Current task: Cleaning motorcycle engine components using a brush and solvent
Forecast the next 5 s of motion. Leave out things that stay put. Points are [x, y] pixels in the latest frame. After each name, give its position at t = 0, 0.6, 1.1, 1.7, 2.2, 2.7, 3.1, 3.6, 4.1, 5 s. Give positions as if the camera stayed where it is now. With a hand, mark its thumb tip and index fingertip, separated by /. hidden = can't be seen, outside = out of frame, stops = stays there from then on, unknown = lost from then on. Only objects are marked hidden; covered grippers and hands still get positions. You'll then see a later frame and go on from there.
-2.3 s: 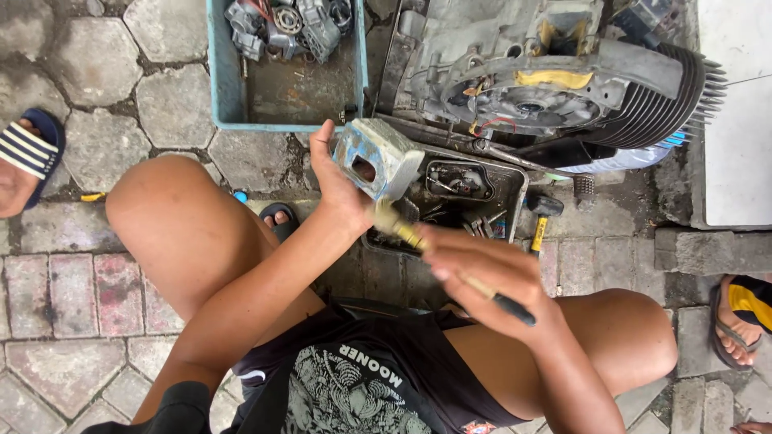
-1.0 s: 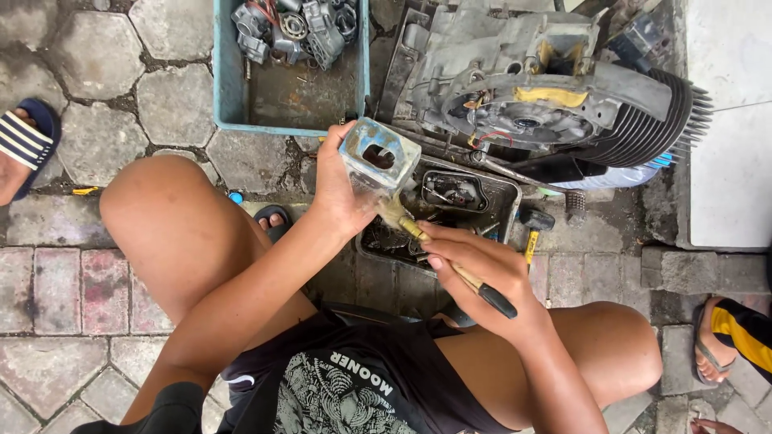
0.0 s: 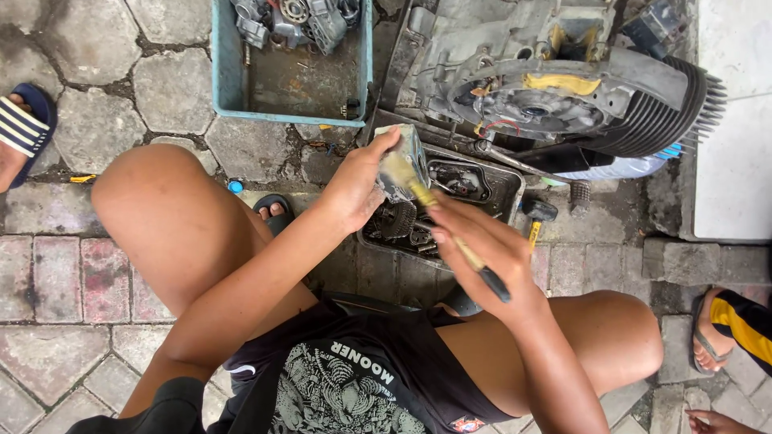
square finned metal engine part: [402, 162] [411, 167] [421, 185] [415, 188] [407, 196] [400, 195] [401, 196] [395, 195] [392, 180] [389, 166]
wooden paintbrush with black tip: [446, 227] [460, 241] [492, 208] [495, 238] [532, 226] [536, 240] [510, 233] [511, 237] [502, 235] [486, 239]
left hand: [395, 134]/[407, 151] [417, 142]/[425, 162] [410, 133]/[414, 141] [406, 150]/[415, 201] [414, 140]/[417, 170] [406, 134]/[406, 154] [408, 125]/[404, 151] [397, 124]/[408, 152] [385, 114]/[399, 145] [362, 106]/[377, 137]
right hand: [439, 230]/[424, 212] [449, 236]/[430, 224] [487, 199]/[475, 194] [486, 231]/[472, 231] [523, 216]/[511, 219] [524, 230]/[509, 229] [501, 232]/[489, 227] [500, 239]/[481, 231] [491, 235]/[479, 222] [476, 236]/[467, 223]

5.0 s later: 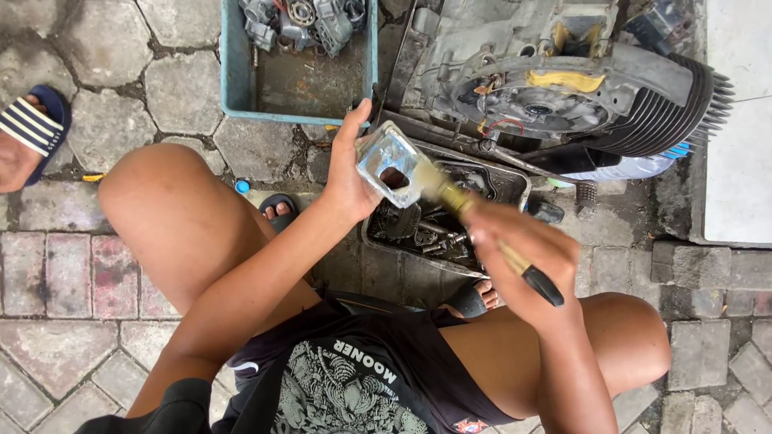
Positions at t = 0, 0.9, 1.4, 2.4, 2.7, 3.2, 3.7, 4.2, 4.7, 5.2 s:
square finned metal engine part: [392, 164] [403, 167] [403, 173] [407, 171] [410, 170] [401, 164] [398, 155] [404, 168] stops
wooden paintbrush with black tip: [487, 235] [458, 239] [467, 219] [458, 233] [457, 241] [447, 242] [459, 232] [464, 227] [472, 218] [498, 224]
left hand: [365, 104]/[380, 136] [379, 111]/[398, 134] [383, 115]/[398, 140] [385, 120]/[400, 142] [399, 124]/[406, 149] [382, 124]/[390, 139] [379, 113]/[386, 127] [392, 119]/[396, 138] [408, 127]/[409, 152] [400, 115]/[393, 138]
right hand: [477, 232]/[468, 219] [451, 236]/[437, 224] [459, 222]/[447, 207] [448, 232]/[432, 220] [447, 241]/[431, 231] [433, 242]/[419, 233] [453, 225]/[440, 217] [453, 228]/[438, 221] [466, 222]/[452, 206] [499, 214]/[485, 207]

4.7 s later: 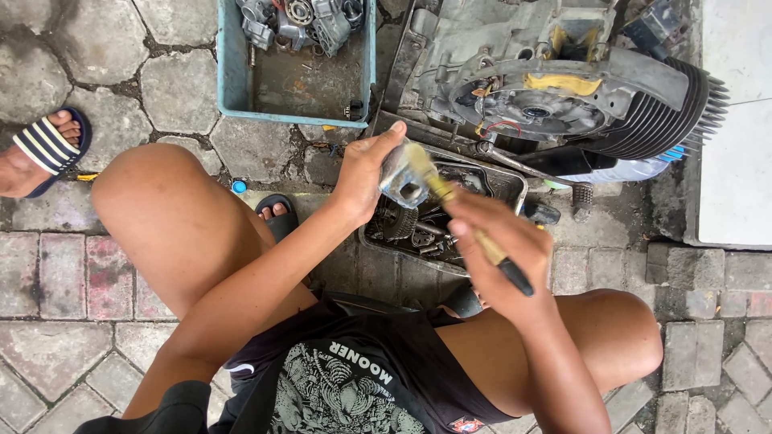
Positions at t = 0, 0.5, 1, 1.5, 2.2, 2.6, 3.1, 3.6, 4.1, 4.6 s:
square finned metal engine part: [405, 175] [401, 176] [392, 186] [388, 180] [382, 198] [392, 199] [408, 186] [414, 173] [415, 162] [412, 175]
wooden paintbrush with black tip: [468, 221] [494, 227] [507, 241] [496, 245] [503, 219] [486, 234] [463, 239] [464, 239] [451, 222] [448, 239]
left hand: [404, 129]/[406, 153] [395, 117]/[389, 140] [392, 112]/[403, 148] [378, 104]/[394, 140] [371, 120]/[399, 168] [394, 133]/[413, 196] [398, 126]/[404, 187] [397, 127]/[390, 181] [403, 129]/[420, 150] [413, 142]/[419, 154]
right hand: [461, 224]/[448, 208] [495, 216]/[481, 209] [491, 231]/[482, 232] [475, 236]/[464, 233] [500, 215]/[490, 209] [479, 225]/[465, 225] [454, 235]/[440, 228] [455, 236]/[437, 227] [442, 224]/[427, 217] [437, 245]/[418, 237]

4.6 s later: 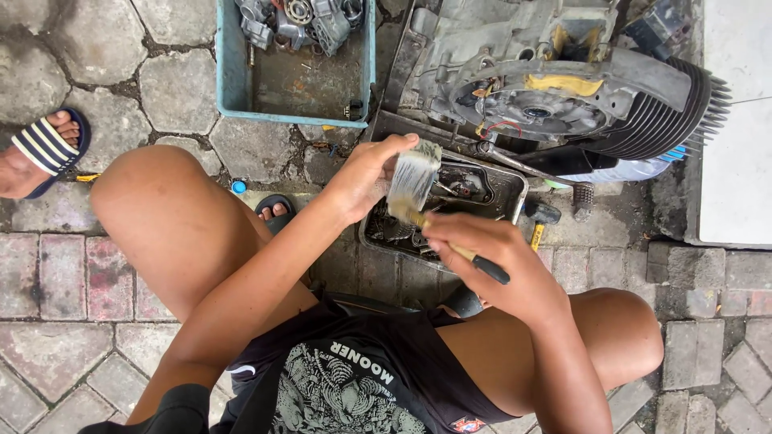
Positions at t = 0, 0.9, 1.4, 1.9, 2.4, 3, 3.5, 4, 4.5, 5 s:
square finned metal engine part: [414, 175] [403, 161] [405, 164] [407, 164] [406, 157] [402, 174] [394, 181] [386, 198] [366, 227] [416, 168]
wooden paintbrush with black tip: [450, 241] [483, 225] [462, 227] [475, 227] [477, 228] [468, 222] [492, 250] [506, 246] [485, 282] [499, 227]
left hand: [415, 143]/[421, 154] [422, 143]/[414, 141] [409, 125]/[415, 137] [412, 130]/[412, 138] [415, 137]/[410, 137] [403, 136]/[411, 145] [382, 125]/[396, 153] [368, 131]/[397, 164] [362, 181]/[384, 217] [448, 205]/[423, 186]
right hand: [440, 247]/[420, 239] [472, 226]/[457, 209] [453, 228]/[438, 212] [464, 225]/[454, 206] [461, 228]/[448, 215] [461, 237]/[450, 220] [481, 254]/[466, 242] [499, 256]/[482, 243] [484, 286]/[459, 279] [502, 176]/[471, 180]

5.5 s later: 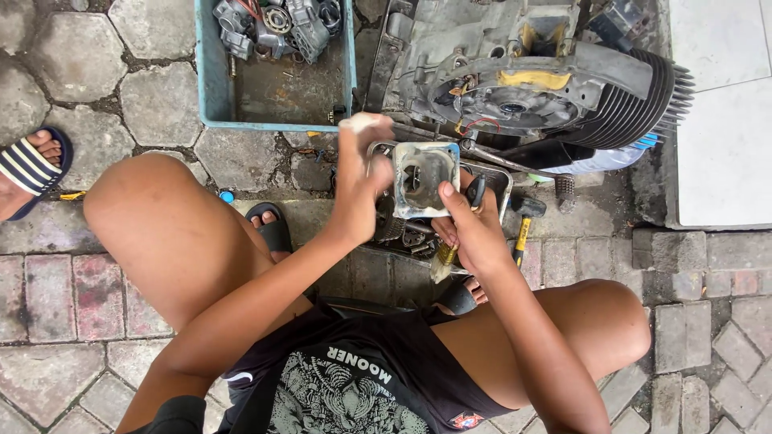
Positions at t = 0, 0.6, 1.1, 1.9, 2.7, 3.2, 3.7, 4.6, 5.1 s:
square finned metal engine part: [426, 180] [391, 182] [394, 191] [401, 187] [397, 185] [400, 178] [399, 175] [393, 182] [395, 183]
wooden paintbrush with black tip: [458, 229] [514, 221] [458, 223] [430, 226] [431, 234] [430, 229] [446, 214] [419, 228] [422, 230]
left hand: [391, 160]/[384, 123] [370, 134]/[418, 160] [381, 148]/[415, 163] [406, 161]/[415, 173] [397, 166]/[407, 176] [401, 158]/[412, 166] [408, 153]/[414, 163] [384, 145]/[410, 155] [396, 148]/[414, 151]
right hand: [446, 190]/[438, 181] [581, 224]/[505, 192] [449, 215]/[434, 209] [419, 222]/[410, 219] [416, 228]/[409, 232] [418, 227]/[410, 216] [433, 209]/[423, 194] [406, 230]/[397, 214] [409, 228]/[399, 211]

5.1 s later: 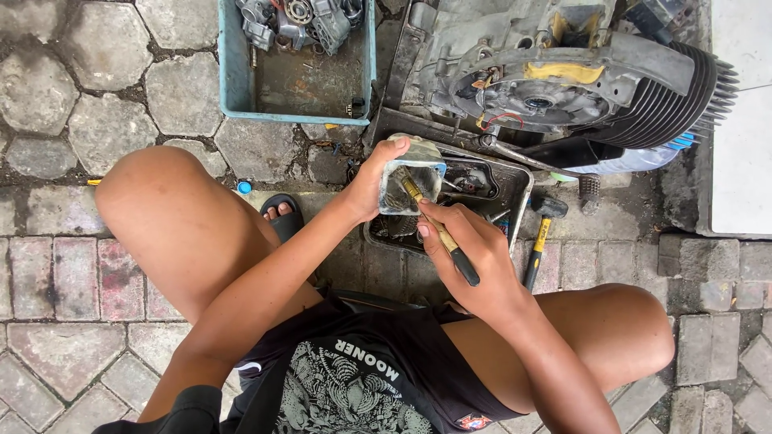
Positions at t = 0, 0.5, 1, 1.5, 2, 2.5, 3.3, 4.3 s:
wooden paintbrush with black tip: [439, 227] [439, 225] [438, 226] [440, 229] [437, 233] [433, 242] [456, 231] [451, 238]
left hand: [415, 141]/[433, 146] [411, 142]/[435, 144] [413, 145]/[436, 147] [401, 144]/[417, 145] [416, 145]/[436, 141] [424, 149]/[435, 144] [402, 148]/[423, 152] [390, 136]/[425, 155]
right hand: [426, 224]/[415, 205] [424, 223]/[416, 204] [425, 224]/[417, 206] [427, 225]/[416, 210] [422, 234]/[411, 214] [414, 230]/[404, 207] [440, 220]/[426, 195] [437, 235]/[423, 213]

